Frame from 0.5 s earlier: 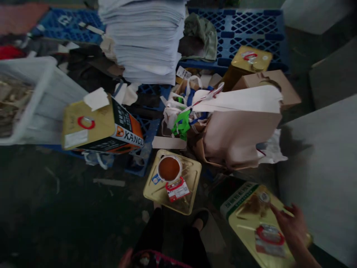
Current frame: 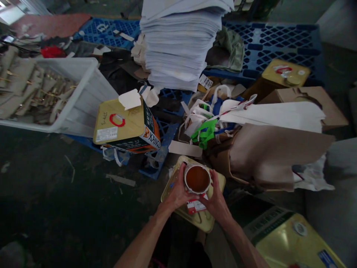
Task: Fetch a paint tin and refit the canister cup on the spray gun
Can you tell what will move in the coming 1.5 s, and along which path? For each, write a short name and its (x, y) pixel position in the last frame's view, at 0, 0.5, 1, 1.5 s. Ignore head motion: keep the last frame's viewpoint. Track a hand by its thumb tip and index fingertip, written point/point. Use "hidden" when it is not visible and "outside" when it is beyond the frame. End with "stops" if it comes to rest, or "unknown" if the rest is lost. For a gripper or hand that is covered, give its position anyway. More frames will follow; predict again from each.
metal canister cup of brown liquid: (197, 179) (197, 182) (191, 235) hidden
left hand: (201, 199)/(182, 164) (199, 199)/(186, 165) outside/(150, 198) unknown
right hand: (198, 193)/(213, 171) (195, 191)/(207, 171) outside/(214, 198) unknown

